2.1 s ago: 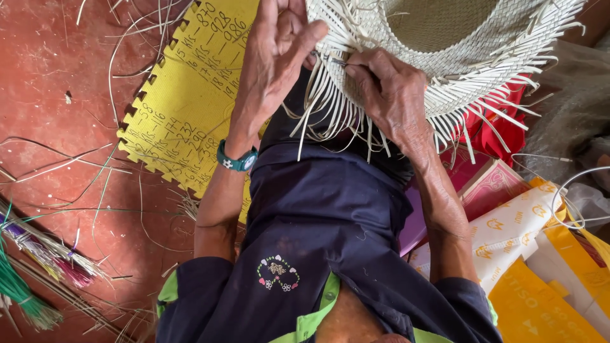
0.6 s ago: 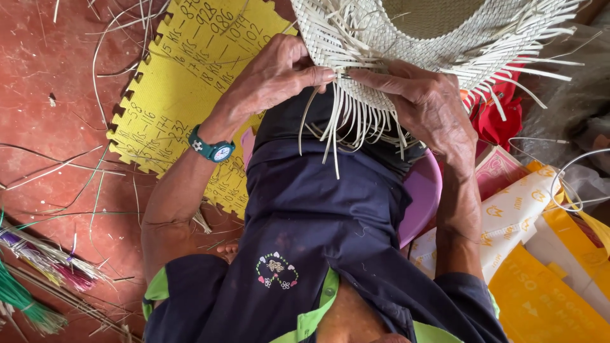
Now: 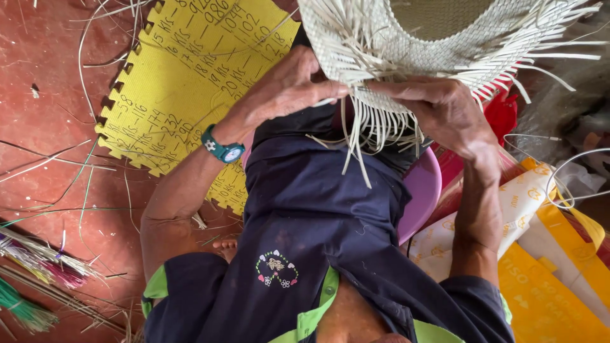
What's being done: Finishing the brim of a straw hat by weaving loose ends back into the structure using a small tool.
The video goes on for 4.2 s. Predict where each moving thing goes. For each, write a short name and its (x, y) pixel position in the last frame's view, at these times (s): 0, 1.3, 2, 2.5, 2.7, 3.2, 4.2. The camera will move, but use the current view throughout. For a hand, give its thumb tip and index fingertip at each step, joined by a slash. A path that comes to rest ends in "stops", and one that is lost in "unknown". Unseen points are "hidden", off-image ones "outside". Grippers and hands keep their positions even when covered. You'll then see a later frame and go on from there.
woven straw hat: (434, 50) (412, 71) (419, 70) (393, 62) (410, 74) stops
orange-handled metal hook tool: (405, 93) hidden (366, 95) (403, 68) (425, 96) (421, 100) (416, 94)
left hand: (346, 93)/(346, 84) (321, 85)/(275, 85) (324, 82)/(276, 92) (305, 75)/(281, 94) (315, 79)/(291, 98) (310, 90)/(307, 89) (297, 94)/(293, 90)
right hand: (396, 105)/(374, 86) (475, 82)/(486, 80) (338, 95)/(343, 83) (399, 73)/(400, 73) (414, 100)/(417, 101) (410, 100)/(411, 95) (410, 102)/(411, 101)

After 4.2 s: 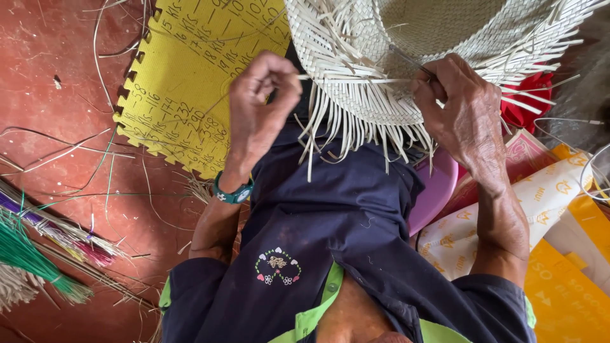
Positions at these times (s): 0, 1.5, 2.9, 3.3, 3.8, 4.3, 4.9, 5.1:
orange-handled metal hook tool: (429, 74) (396, 96) (403, 108) (406, 102) (402, 104) (399, 92) (399, 95) (393, 91)
left hand: (294, 82)/(288, 79) (312, 70)/(303, 87) (325, 86)/(315, 96) (328, 95)/(333, 83) (327, 91)/(323, 86) (324, 91)/(303, 103) (330, 101)/(313, 105) (313, 81)/(290, 102)
right hand: (422, 84)/(423, 83) (370, 94)/(342, 75) (383, 103)/(350, 82) (376, 101)/(349, 83) (367, 98)/(344, 80) (354, 93)/(349, 88) (371, 100)/(347, 91) (379, 106)/(347, 90)

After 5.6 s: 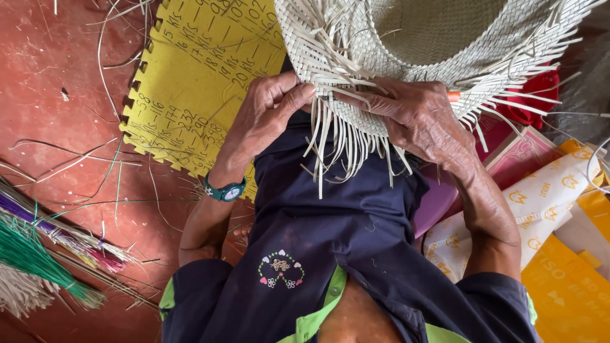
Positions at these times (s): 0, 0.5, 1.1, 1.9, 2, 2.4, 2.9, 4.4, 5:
orange-handled metal hook tool: (391, 95) (393, 102) (401, 110) (410, 94) (410, 98) (412, 105) (391, 99) stops
left hand: (313, 92)/(288, 112) (314, 89)/(293, 113) (319, 88)/(321, 86) (322, 108)/(325, 105) (323, 107)/(326, 101) (326, 109)/(318, 107) (323, 106)/(311, 85) (329, 128)/(332, 120) (329, 108)/(324, 104)
right hand: (388, 113)/(338, 93) (391, 121)/(338, 90) (375, 117)/(338, 86) (387, 103)/(369, 94) (387, 101)/(368, 93) (390, 99)/(362, 96) (368, 109)/(349, 86) (378, 106)/(350, 89) (371, 106)/(353, 92)

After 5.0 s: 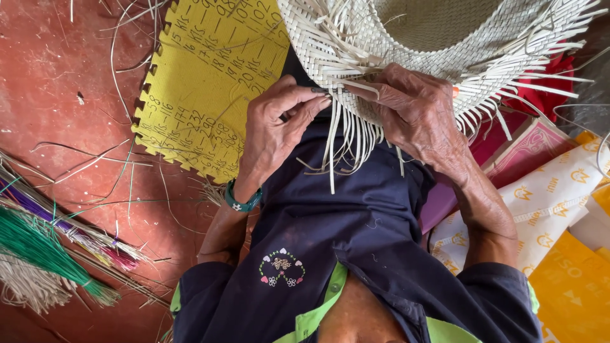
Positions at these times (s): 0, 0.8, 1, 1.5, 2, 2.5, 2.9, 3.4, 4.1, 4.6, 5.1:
woven straw hat: (424, 57) (421, 57) (420, 55) (423, 57) (424, 60) (424, 64) (417, 66) (415, 63) (413, 73) (414, 73) (407, 70)
orange-handled metal hook tool: (386, 91) (388, 90) (387, 90) (388, 90) (402, 100) (410, 106) (412, 112) (453, 105) (383, 108) (382, 98) (461, 110)
left hand: (326, 104)/(321, 101) (320, 101)/(316, 91) (320, 100)/(318, 90) (324, 101)/(316, 91) (328, 108)/(318, 84) (341, 109)/(334, 116) (342, 113)/(338, 120) (316, 102)/(316, 99) (316, 107)/(304, 99) (310, 92)/(299, 102) (306, 86)/(291, 100)
right hand: (369, 102)/(349, 87) (378, 104)/(351, 88) (377, 101)/(352, 87) (375, 104)/(353, 87) (386, 112)/(355, 93) (374, 113)/(358, 98) (387, 123)/(358, 106) (415, 111)/(394, 91) (337, 107)/(336, 92) (347, 94)/(346, 82) (409, 99)/(407, 88)

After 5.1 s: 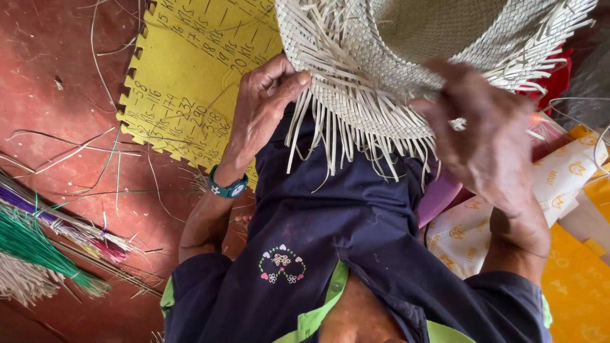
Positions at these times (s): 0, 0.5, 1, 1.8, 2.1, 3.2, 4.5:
woven straw hat: (415, 65) (422, 64) (421, 58) (425, 52) (423, 54) (425, 56) (429, 55)
orange-handled metal hook tool: (472, 109) (395, 104) (395, 106) (417, 118) (399, 110) (403, 103) (392, 96)
left hand: (308, 81)/(292, 95) (310, 83)/(304, 96) (317, 91)/(310, 96) (319, 99)/(316, 96) (315, 93)/(307, 97) (324, 96)/(326, 89) (328, 103)/(324, 103)
right hand: (417, 96)/(416, 84) (373, 112)/(329, 89) (366, 110)/(338, 88) (386, 117)/(356, 97) (370, 104)/(338, 89) (362, 104)/(338, 88) (374, 91)/(349, 90)

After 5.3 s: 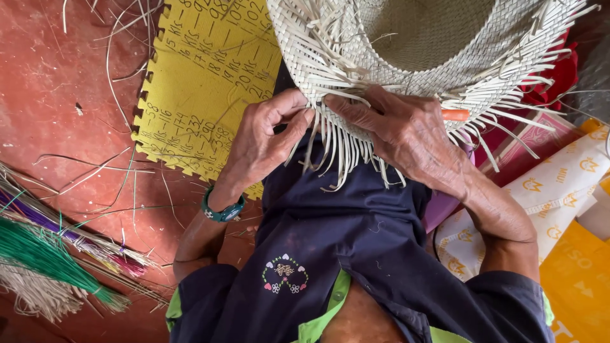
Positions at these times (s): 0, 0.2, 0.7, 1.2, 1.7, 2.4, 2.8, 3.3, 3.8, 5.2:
orange-handled metal hook tool: (396, 109) (395, 111) (392, 99) (391, 103) (386, 109) (384, 107) (385, 108) (382, 107) stops
left hand: (311, 117)/(309, 120) (311, 116)/(313, 111) (311, 115)/(312, 118) (317, 114)/(312, 119) (320, 119)/(322, 115) (320, 112)/(328, 104) (320, 110)/(332, 107) (318, 145)/(327, 142) (324, 191)/(335, 192) (319, 136)/(327, 133)
right hand: (353, 119)/(329, 99) (368, 114)/(331, 96) (376, 117)/(333, 103) (364, 113)/(339, 103) (351, 118)/(342, 111) (353, 106)/(344, 105) (351, 107)/(342, 103) (353, 106)/(347, 104) (352, 104)/(348, 104) (350, 102)/(343, 99)

